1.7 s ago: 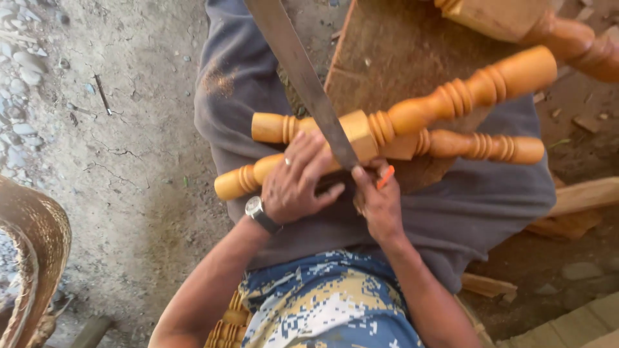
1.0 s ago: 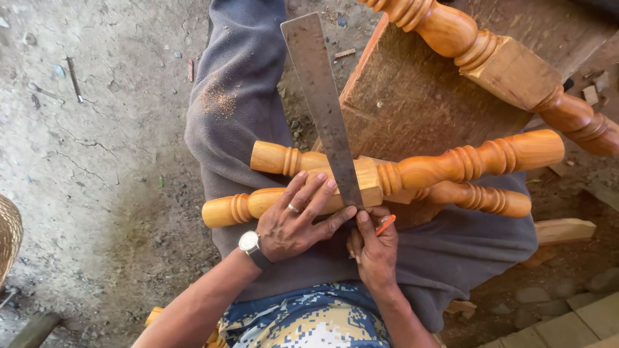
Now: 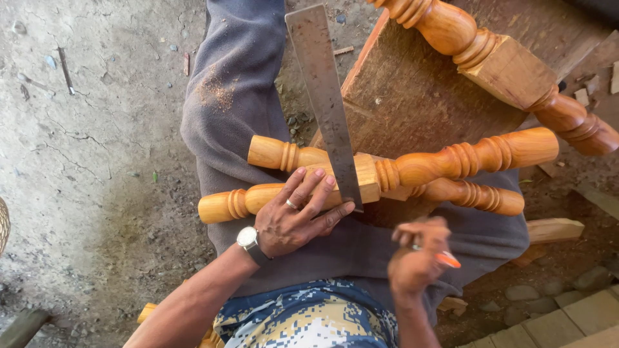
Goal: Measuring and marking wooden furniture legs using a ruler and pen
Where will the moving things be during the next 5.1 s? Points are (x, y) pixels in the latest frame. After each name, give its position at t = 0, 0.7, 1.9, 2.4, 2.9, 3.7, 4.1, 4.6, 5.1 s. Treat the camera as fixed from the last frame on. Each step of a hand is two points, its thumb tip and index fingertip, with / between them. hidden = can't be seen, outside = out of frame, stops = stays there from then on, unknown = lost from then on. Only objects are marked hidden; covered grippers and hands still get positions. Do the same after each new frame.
turned wooden furniture leg: (346, 183) (341, 183) (334, 163) (321, 112) (335, 126) (369, 178) (365, 159) (384, 193) (371, 157)
metal try square: (325, 108) (325, 108) (517, 153) (500, 165) (543, 178) (547, 194) (603, 247) (593, 340) (540, 242)
pen with orange cap: (437, 255) (384, 234) (474, 273) (460, 274) (465, 292) (472, 286) (486, 318) outside (455, 311)
left hand: (334, 213)/(352, 199) (337, 214)/(351, 202) (327, 193)/(316, 169) (303, 125)/(295, 94) (307, 154)/(314, 111) (360, 208)/(358, 191) (384, 172)/(359, 144) (410, 255)/(389, 198) (355, 171)/(372, 144)
right hand: (427, 228)/(411, 235) (373, 219)/(370, 202) (470, 247)/(463, 232) (457, 250)/(448, 237) (467, 268)/(456, 256) (481, 264)/(472, 250) (506, 303)/(501, 287) outside/(516, 334) (467, 297)/(470, 285)

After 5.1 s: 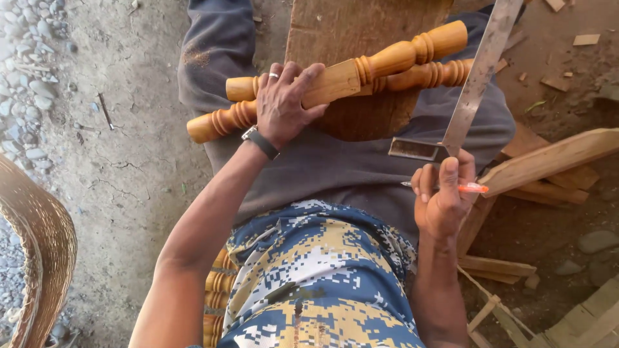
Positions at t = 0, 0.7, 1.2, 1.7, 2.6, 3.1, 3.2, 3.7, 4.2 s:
turned wooden furniture leg: (329, 84) (348, 68) hidden hidden (295, 87) (286, 91) (283, 88) (305, 68) (304, 60)
metal try square: (481, 72) (481, 100) (371, 97) (371, 101) (346, 111) (346, 108) (346, 106) (346, 109) (298, 108)
pen with orange cap: (450, 187) (468, 220) (393, 111) (399, 106) (385, 118) (377, 121) (377, 122) (405, 168) (389, 223)
left hand: (323, 105)/(319, 66) (364, 124)/(366, 125) unknown
right hand: (453, 165)/(452, 153) (450, 176)/(474, 148) (377, 111)/(378, 87) (380, 107)/(376, 92) (370, 124)/(366, 106) (367, 120)/(368, 104) (366, 121)/(371, 104) (372, 164)/(382, 135) (354, 199)/(362, 179)

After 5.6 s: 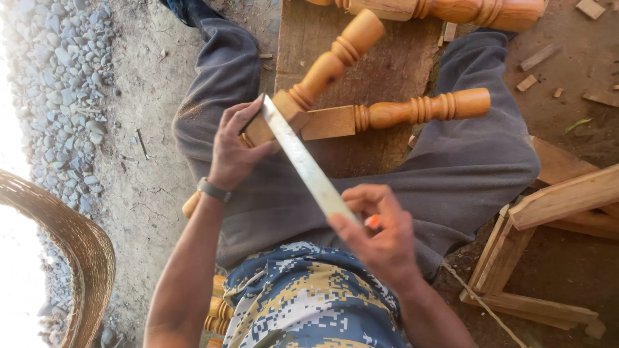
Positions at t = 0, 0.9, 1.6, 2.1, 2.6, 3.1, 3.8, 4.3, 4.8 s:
turned wooden furniture leg: (278, 120) (265, 127) (271, 127) (271, 127) (272, 128) (275, 128) (274, 126) (274, 127) (264, 131)
metal try square: (305, 164) (299, 150) (295, 149) (292, 150) (293, 147) (294, 148) (294, 148) (302, 157) (293, 158)
pen with orange cap: (372, 222) (372, 197) (339, 183) (334, 180) (334, 179) (334, 180) (335, 181) (366, 160) (291, 125)
left hand: (283, 145)/(258, 99) (280, 154)/(234, 100) (274, 149)/(251, 120) (273, 151)/(251, 123) (274, 151)/(252, 127) (276, 152)/(252, 126) (275, 152)/(251, 126) (277, 149)/(252, 127) (272, 146)/(247, 127)
right hand: (337, 221)/(346, 191) (349, 198)/(348, 190) (322, 182)/(321, 160) (320, 178)/(315, 159) (319, 177)/(315, 157) (321, 178)/(315, 158) (320, 179)/(316, 158) (346, 148)/(339, 143) (288, 127)/(277, 111)

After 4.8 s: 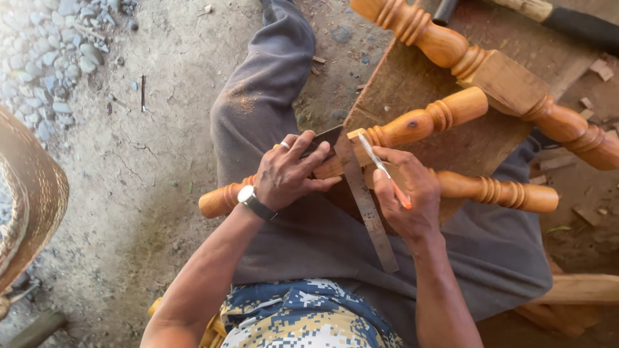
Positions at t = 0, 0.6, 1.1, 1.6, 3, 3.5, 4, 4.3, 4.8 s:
turned wooden furniture leg: (340, 156) (335, 154) (336, 155) (336, 154) (345, 149) (342, 147) (338, 149) (332, 147) (328, 145)
metal try square: (364, 198) (358, 194) (358, 195) (357, 194) (348, 212) (355, 211) (352, 203) (311, 137) (390, 182)
pen with orange cap: (384, 171) (375, 171) (379, 174) (384, 172) (381, 232) (390, 221) (394, 230) (393, 212) hidden
left hand: (341, 173)/(325, 144) (339, 171)/(324, 144) (338, 171)/(324, 145) (337, 170)/(324, 146) (324, 161)/(311, 104) (334, 165)/(327, 131) (323, 156)/(326, 135) (317, 146)/(323, 128) (327, 174)/(313, 100)
right hand: (379, 171)/(375, 151) (368, 170)/(362, 155) (373, 170)/(366, 155) (375, 170)/(369, 154) (350, 225)/(346, 204) (355, 219)/(358, 175) (387, 214)/(364, 174) (349, 189)/(386, 154) (343, 154)/(355, 157)

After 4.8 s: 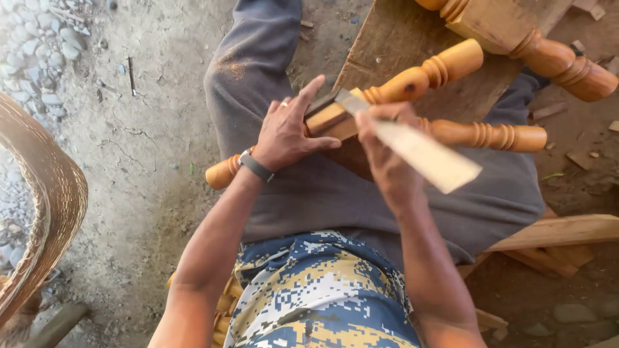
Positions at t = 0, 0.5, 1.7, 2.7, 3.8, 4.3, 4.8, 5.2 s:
turned wooden furniture leg: (337, 116) (319, 127) (325, 120) (248, 202) (240, 196) (241, 197) (242, 197) (239, 193)
metal try square: (401, 140) (358, 182) (361, 165) (280, 229) (270, 219) (271, 219) (271, 219) (266, 220)
pen with orange cap: hidden hidden (431, 226) (359, 257) (348, 253) (348, 253) (350, 255) (361, 250)
left hand: (339, 144)/(317, 73) (329, 152)/(274, 104) (320, 142)/(305, 109) (254, 220)/(228, 204) (250, 214)/(220, 199) stops
right hand: (354, 117)/(366, 118) (330, 166)/(339, 152) (406, 232)/(417, 210) (322, 259)/(318, 240) (311, 252)/(310, 228) (313, 253)/(311, 228) (314, 254)/(312, 229) (324, 264)/(327, 219)

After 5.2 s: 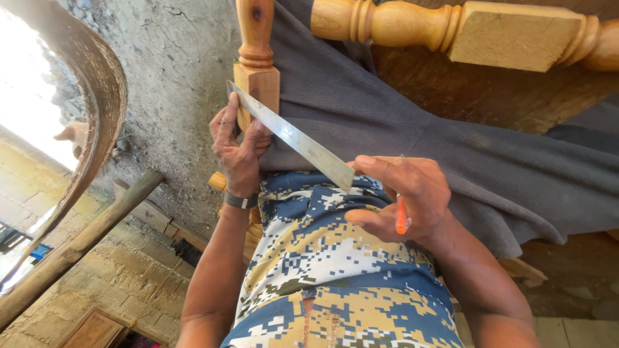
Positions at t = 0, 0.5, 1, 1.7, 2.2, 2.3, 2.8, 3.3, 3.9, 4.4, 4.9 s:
turned wooden furniture leg: (256, 95) (272, 115) (287, 124) (280, 122) (277, 124) (275, 120) (275, 121) (273, 120) (274, 114) (278, 119) (292, 131)
metal try square: (288, 133) (337, 153) (342, 157) (330, 161) (330, 155) (330, 150) (333, 151) (330, 150) (328, 161) (335, 154) (340, 159)
pen with orange cap: (401, 210) (444, 110) (276, 114) (282, 92) (360, 131) (354, 123) (357, 122) (350, 122) (490, 156) (365, 98) (280, 120)
left hand: (265, 123)/(232, 97) (287, 142)/(255, 113) (303, 147)/(272, 114) (297, 147)/(267, 121) (294, 144)/(264, 118) (293, 142)/(263, 118) (293, 143)/(262, 118) (293, 142)/(259, 116) (287, 140)/(253, 112) (294, 145)/(262, 115) (311, 145)/(276, 118)
right hand: (347, 215)/(363, 158) (481, 94)/(451, 62) (272, 115)/(268, 110) (273, 92)/(269, 83) (328, 148)/(329, 135) (322, 149)/(319, 129) (327, 142)/(319, 124) (320, 145)/(311, 126) (484, 116)/(446, 114) (370, 95)/(342, 83) (279, 129)/(267, 116)

